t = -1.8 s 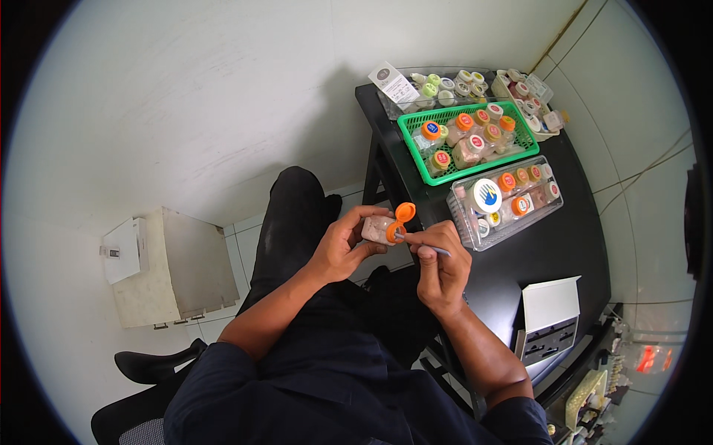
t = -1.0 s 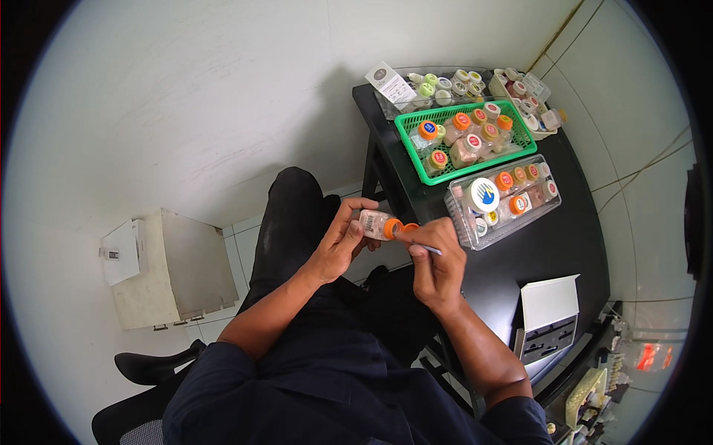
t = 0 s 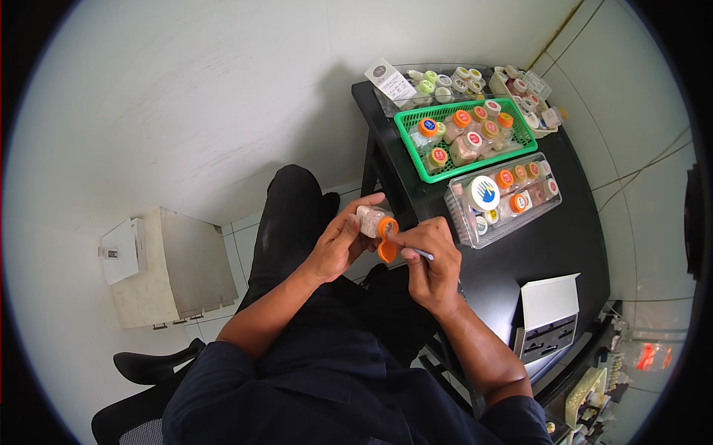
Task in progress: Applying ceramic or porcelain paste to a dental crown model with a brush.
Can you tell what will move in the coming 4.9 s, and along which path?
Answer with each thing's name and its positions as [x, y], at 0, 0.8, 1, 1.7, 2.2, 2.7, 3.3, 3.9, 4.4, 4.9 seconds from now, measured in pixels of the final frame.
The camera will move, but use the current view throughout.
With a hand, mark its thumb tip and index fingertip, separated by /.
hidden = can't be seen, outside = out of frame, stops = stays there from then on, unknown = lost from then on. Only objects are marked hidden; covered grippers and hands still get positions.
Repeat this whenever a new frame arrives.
left hand: [352, 217]/[382, 201] [348, 206]/[386, 207] [348, 212]/[384, 214] [348, 210]/[373, 202] [355, 217]/[378, 204] [359, 223]/[384, 207] [358, 216]/[384, 205] [350, 214]/[365, 203] [352, 217]/[370, 213] [343, 213]/[366, 216]
right hand: [399, 247]/[397, 237] [396, 242]/[393, 234] [395, 248]/[392, 239] [396, 248]/[393, 236] [396, 247]/[392, 236] [402, 251]/[400, 241] [395, 254]/[391, 244] [409, 236]/[407, 229] [408, 237]/[405, 227] [402, 239]/[396, 233]

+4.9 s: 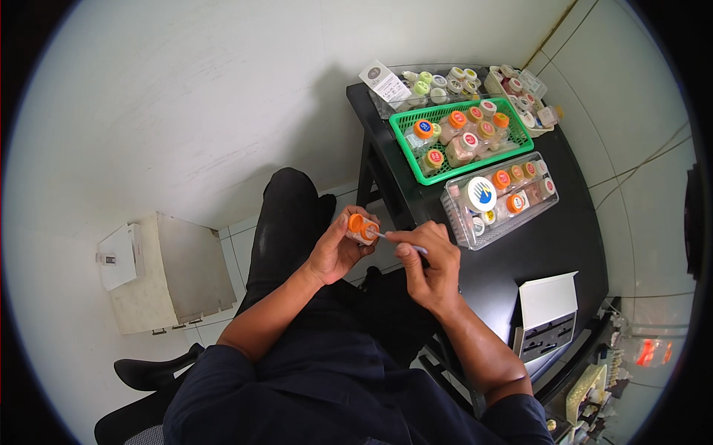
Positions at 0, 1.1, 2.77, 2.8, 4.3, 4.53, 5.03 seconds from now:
small bottle with orange flip cap: [363, 229] [359, 224] [356, 222] [356, 222] [483, 85] [508, 102] [508, 118]
thin lavender-handled tool: [401, 241] [389, 250] [415, 237] [416, 236] [372, 245] stops
left hand: [341, 215]/[363, 217] [343, 208]/[359, 215] [335, 206]/[355, 215] [334, 206]/[354, 214] [483, 104]/[472, 76] [509, 118]/[499, 98] [492, 104]/[489, 95]
right hand: [400, 241]/[393, 234] [389, 260]/[378, 247] [425, 231]/[414, 231] [426, 231]/[415, 230] [366, 248]/[365, 241] [366, 245]/[365, 240] [365, 241]/[364, 238]

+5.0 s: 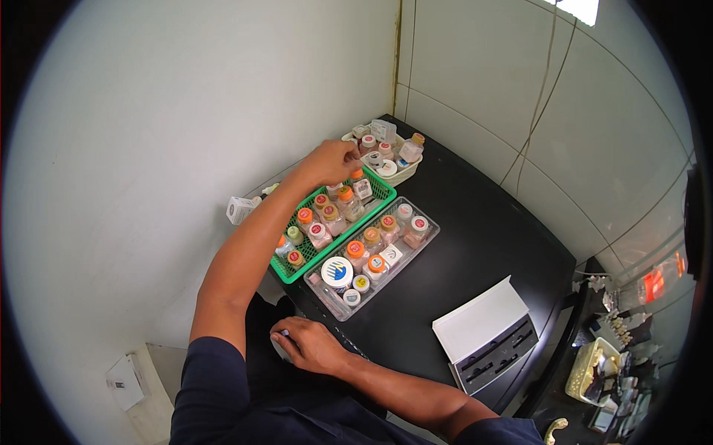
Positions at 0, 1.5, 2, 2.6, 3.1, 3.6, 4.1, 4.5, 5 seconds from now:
thin lavender-handled tool: [282, 334] [307, 324] [310, 325] [311, 333] [295, 360] [379, 327] [347, 346] [300, 360] [294, 347]
clear square bottle of pink powder: [348, 178] [258, 316] [279, 328] [282, 333] [264, 335] [272, 325] [257, 325] [271, 321] [286, 329]
white screw cap with red sticker: [346, 172] [246, 300] [272, 317] [295, 329] [283, 338] [347, 329] [341, 335] stops
left hand: [356, 171]/[354, 162] [243, 309]/[236, 285] [288, 335]/[276, 303] [292, 340]/[279, 317] [270, 351]/[270, 323] [279, 339]/[270, 311] [273, 335]/[251, 312] [289, 335]/[265, 306] [299, 341]/[281, 316]
right hand: [274, 336]/[276, 333] [294, 323]/[290, 325] [283, 346]/[287, 316] [283, 339]/[297, 324] [293, 354]/[270, 340] [346, 335]/[348, 321] [338, 348]/[335, 329] [286, 357]/[279, 350] [289, 350]/[285, 345]

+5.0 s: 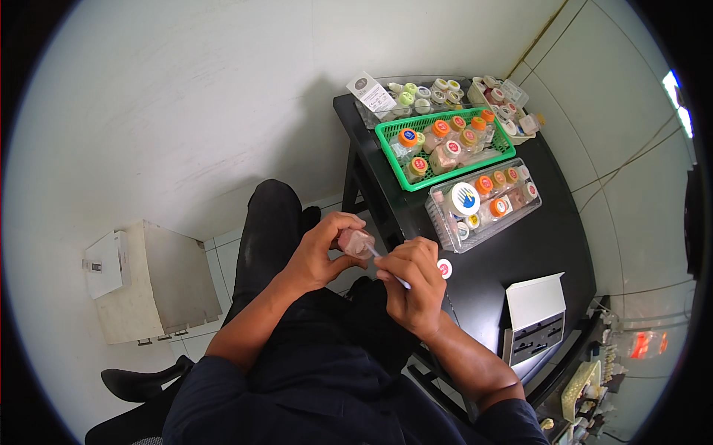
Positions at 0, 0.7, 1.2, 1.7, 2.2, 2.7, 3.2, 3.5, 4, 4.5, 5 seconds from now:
thin lavender-handled tool: [389, 268] [381, 275] [383, 276] [387, 273] [380, 268] [378, 273] [383, 274] [384, 272] [373, 280] [370, 273] [375, 278]
left hand: [363, 261]/[358, 226] [364, 259]/[349, 232] [370, 268]/[359, 239] [364, 273]/[374, 233] [361, 258]/[364, 228] [365, 262]/[363, 237] [363, 264]/[369, 231] [364, 260]/[367, 229] [363, 259]/[355, 231] [357, 259]/[367, 228] [365, 262]/[370, 232]
right hand: [376, 270]/[382, 262] [373, 275]/[370, 265] [376, 276]/[370, 268] [372, 275]/[375, 267] [371, 278]/[367, 266] [370, 273]/[368, 264] [372, 274]/[371, 266] [371, 274]/[372, 266] [364, 282]/[364, 272] [371, 279]/[361, 267] [370, 277]/[366, 271]

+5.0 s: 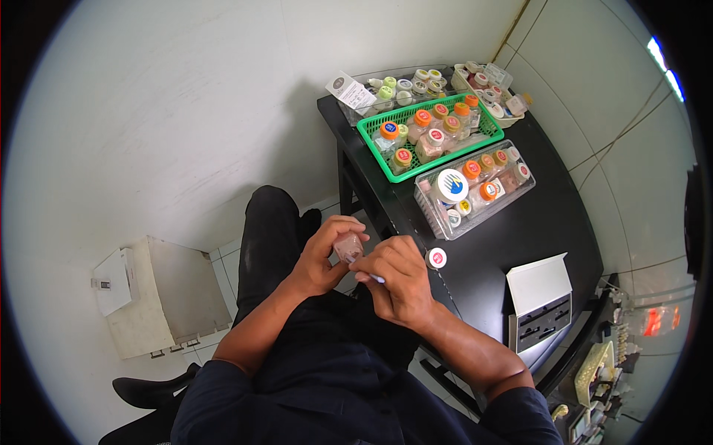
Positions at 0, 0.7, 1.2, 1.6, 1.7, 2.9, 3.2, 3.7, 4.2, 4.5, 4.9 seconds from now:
thin lavender-handled tool: [369, 273] [370, 267] [370, 270] [369, 272] [369, 274] [378, 262] [383, 265] [377, 263] [375, 259] [372, 271] [383, 260]
left hand: [360, 258]/[363, 227] [358, 258]/[362, 226] [365, 267]/[360, 233] [367, 261]/[340, 222] [366, 260]/[338, 222] [357, 260]/[364, 227] [364, 267]/[361, 220] [359, 254]/[343, 225] [368, 266]/[354, 233] [368, 262]/[343, 232] [364, 261]/[352, 230]
right hand: [364, 272]/[359, 265] [365, 271]/[361, 263] [364, 274]/[356, 267] [365, 271]/[359, 265] [365, 270]/[358, 264] [367, 260]/[367, 255] [370, 261]/[368, 254] [367, 261]/[364, 255] [365, 263]/[363, 257] [364, 273]/[358, 264] [372, 260]/[367, 253]

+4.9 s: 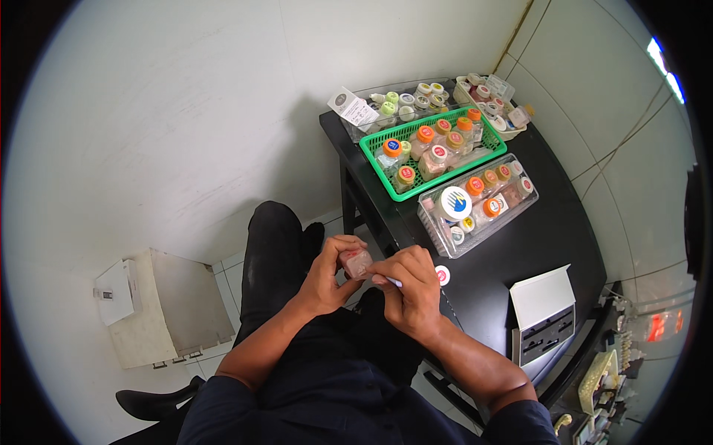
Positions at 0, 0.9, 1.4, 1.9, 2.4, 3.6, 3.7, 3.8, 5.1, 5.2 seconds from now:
thin lavender-handled tool: [387, 278] [379, 290] [387, 282] [387, 276] [382, 282] [374, 286] [374, 286] [373, 288] [386, 281] [377, 287]
left hand: [367, 278]/[356, 248] [356, 267]/[354, 242] [360, 270]/[357, 241] [367, 276]/[358, 244] stops
right hand: [375, 278]/[371, 272] [371, 288]/[366, 280] [372, 282]/[369, 276] [377, 276]/[376, 270] [373, 281]/[370, 275] [374, 290]/[366, 280] [373, 290]/[365, 281] [371, 291]/[360, 282] [376, 280]/[372, 274] [373, 281]/[369, 276]

